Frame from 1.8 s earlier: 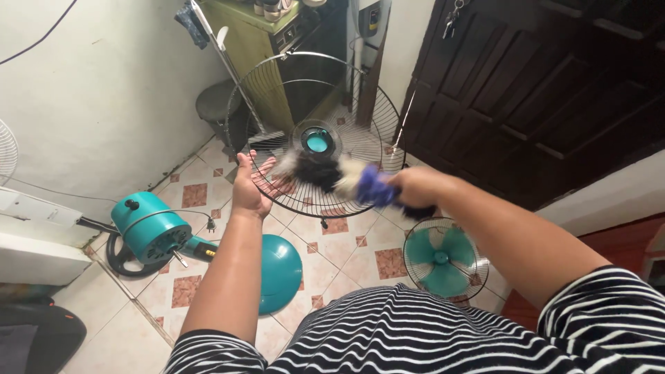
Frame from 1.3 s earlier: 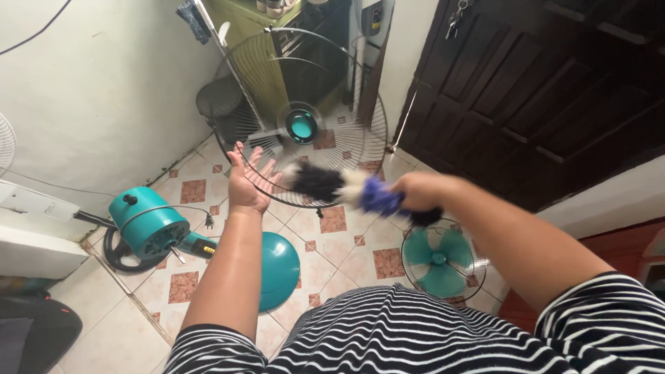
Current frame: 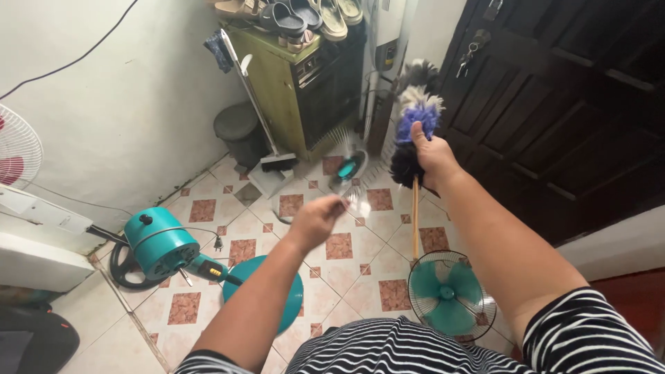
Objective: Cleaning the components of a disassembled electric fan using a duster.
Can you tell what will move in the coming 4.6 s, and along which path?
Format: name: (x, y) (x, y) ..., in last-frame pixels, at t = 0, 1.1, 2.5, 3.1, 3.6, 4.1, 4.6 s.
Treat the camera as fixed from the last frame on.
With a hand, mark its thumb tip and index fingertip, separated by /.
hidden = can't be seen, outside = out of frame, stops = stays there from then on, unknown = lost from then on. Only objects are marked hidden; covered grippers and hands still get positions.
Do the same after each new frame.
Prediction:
black, cream and purple feather duster: (416, 130) (403, 145) (363, 160) (338, 199) (374, 184) (405, 180) (408, 193)
wire fan grille with teal center cap: (343, 175) (309, 138) (327, 189) (321, 163) (301, 153) (298, 143) (313, 133)
left hand: (345, 209)/(347, 204) (224, 164)/(244, 167) (267, 181)/(288, 189) (260, 169)/(280, 164) (236, 168)/(261, 163) (216, 172)/(240, 168) (225, 156)/(255, 152)
right hand: (410, 127)/(404, 140) (405, 165)/(401, 161) (369, 181)/(365, 179) (360, 232)/(350, 203) (372, 211)/(365, 206) (406, 196)/(404, 189) (408, 201)/(404, 203)

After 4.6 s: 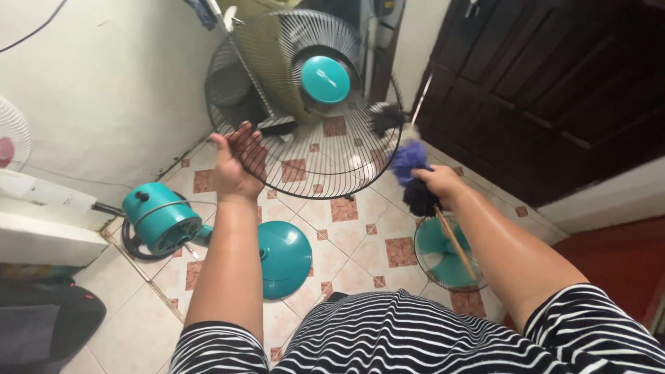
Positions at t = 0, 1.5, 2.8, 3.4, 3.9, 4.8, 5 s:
black, cream and purple feather duster: (410, 163) (466, 233) (253, 213) (213, 228) (163, 227) (197, 244) (237, 267)
wire fan grille with teal center cap: (306, 104) (452, 224) (370, 229) stops
teal fan stand with motor and round base: (205, 236) (205, 236) (179, 251) (158, 241) (169, 254) (175, 217) (174, 220)
left hand: (211, 135)/(244, 128) (425, 254)/(424, 256) (206, 273)/(201, 266) (118, 210)/(107, 202) (70, 192)/(77, 197) (173, 216)/(170, 206) (174, 214)/(173, 202)
right hand: (410, 171)/(406, 174) (461, 244)/(468, 243) (274, 233)/(262, 220) (227, 239)/(221, 217) (191, 245)/(188, 235) (196, 254)/(200, 250) (239, 278)/(245, 277)

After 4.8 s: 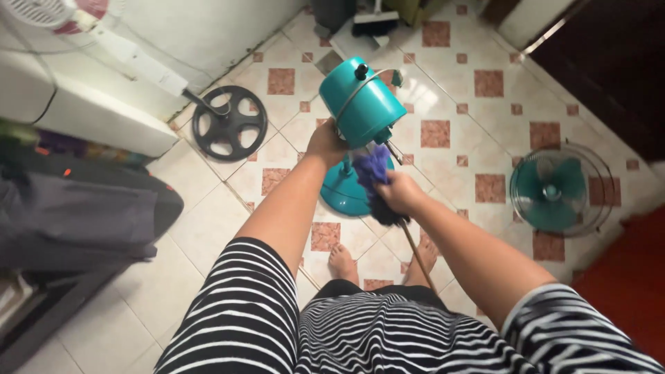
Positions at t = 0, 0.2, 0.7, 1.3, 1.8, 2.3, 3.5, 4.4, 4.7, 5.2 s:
black, cream and purple feather duster: (374, 175) (399, 204) (386, 205) (391, 196) (401, 195) (354, 150) (359, 162) (373, 187) (376, 187) (340, 180)
teal fan stand with motor and round base: (353, 140) (358, 146) (360, 154) (375, 135) (350, 114) (350, 106) (339, 125) (329, 150) (336, 141) (333, 139)
left hand: (355, 138)/(344, 125) (364, 138)/(357, 121) (368, 143)/(365, 133) (396, 138)/(381, 123) (368, 108)/(345, 110) (292, 91)/(292, 95) (326, 129)/(330, 124) (341, 152)/(329, 143) (346, 145)/(343, 143) (343, 147)/(342, 150)
right hand: (376, 186)/(374, 182) (405, 217)/(406, 216) (393, 221)/(393, 219) (407, 219)/(401, 211) (416, 219)/(413, 211) (367, 177)/(368, 170) (364, 179)/(359, 175) (388, 197)/(385, 194) (395, 197)/(391, 195) (353, 187)/(350, 182)

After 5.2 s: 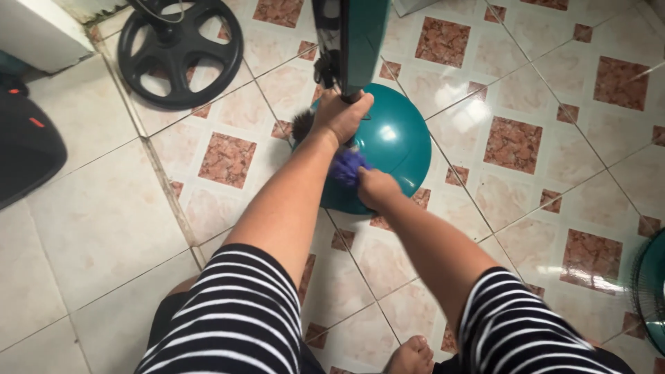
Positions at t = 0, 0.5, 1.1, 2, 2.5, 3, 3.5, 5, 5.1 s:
black, cream and purple feather duster: (347, 166) (438, 165) (381, 175) (356, 193) (381, 195) (434, 188) (374, 201) (330, 116) (333, 109)
teal fan stand with motor and round base: (351, 93) (352, 98) (355, 95) (355, 97) (353, 96) (353, 103) (352, 106) (368, 74) (371, 69)
left hand: (370, 95)/(366, 104) (369, 100)/(366, 109) (371, 98)/(368, 105) (372, 100)/(366, 111) (374, 102)/(367, 110) (377, 107)/(369, 118) (372, 109)/(366, 118) (381, 72)/(370, 69) (383, 67)/(374, 64)
right hand: (367, 183)/(362, 174) (461, 192)/(456, 182) (393, 194)/(390, 185) (362, 215)/(363, 208) (394, 224)/(398, 200) (461, 217)/(453, 195) (395, 212)/(394, 200) (376, 94)/(373, 82) (381, 81)/(380, 65)

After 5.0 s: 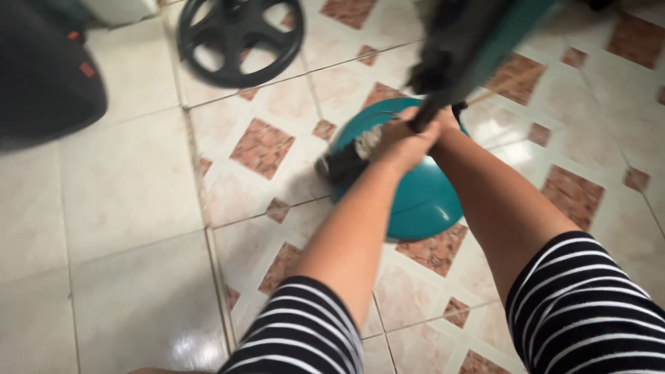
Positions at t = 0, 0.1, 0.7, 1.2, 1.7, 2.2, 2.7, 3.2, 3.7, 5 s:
black, cream and purple feather duster: (369, 143) (373, 136) (384, 128) (463, 196) (492, 266) outside (618, 291) (546, 321) (632, 296) outside
teal fan stand with motor and round base: (424, 116) (429, 112) (436, 113) (427, 123) (433, 131) (583, 214) outside (549, 185) (494, 148) (613, 233)
left hand: (440, 120)/(427, 112) (443, 115)/(433, 108) (446, 119)/(437, 115) (442, 143)/(434, 140) (457, 149)/(448, 154) outside outside (642, 79)/(624, 109) (569, 18)/(552, 56) outside
right hand: (422, 133)/(422, 120) (430, 120)/(433, 103) (428, 131)/(440, 118) (446, 219)/(444, 197) (472, 291)/(473, 280) (545, 281)/(544, 263) (561, 300)/(549, 283) (565, 344)/(544, 332) (603, 317)/(596, 309) (512, 287)/(511, 259)

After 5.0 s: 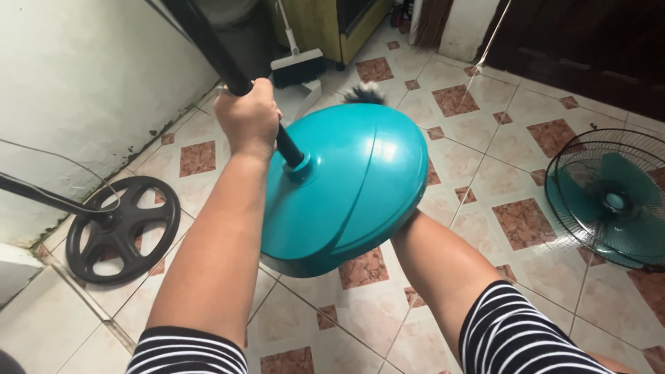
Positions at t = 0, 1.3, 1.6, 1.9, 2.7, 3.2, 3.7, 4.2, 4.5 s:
black, cream and purple feather duster: (366, 97) (429, 159) (378, 209) (301, 286) (350, 223) (378, 213) (379, 220) (374, 225) (361, 204)
teal fan stand with motor and round base: (288, 148) (244, 179) (249, 203) (251, 210) (254, 192) (265, 190) (261, 200) (250, 202) (250, 202)
left hand: (262, 80)/(271, 89) (206, 128)/(219, 141) (214, 148)/(216, 159) (231, 150)/(232, 159) (269, 187)/(271, 194) (281, 189)/(282, 196) (279, 202)/(278, 210) (283, 243)/(277, 238) (303, 265)/(278, 262)
right hand: (363, 214)/(350, 202) (434, 184)/(435, 178) (404, 213)/(399, 207) (328, 275)/(332, 270) (373, 237)/(375, 231) (391, 234)/(393, 227) (385, 237)/(391, 226) (382, 264)/(395, 249) (371, 232)/(378, 230)

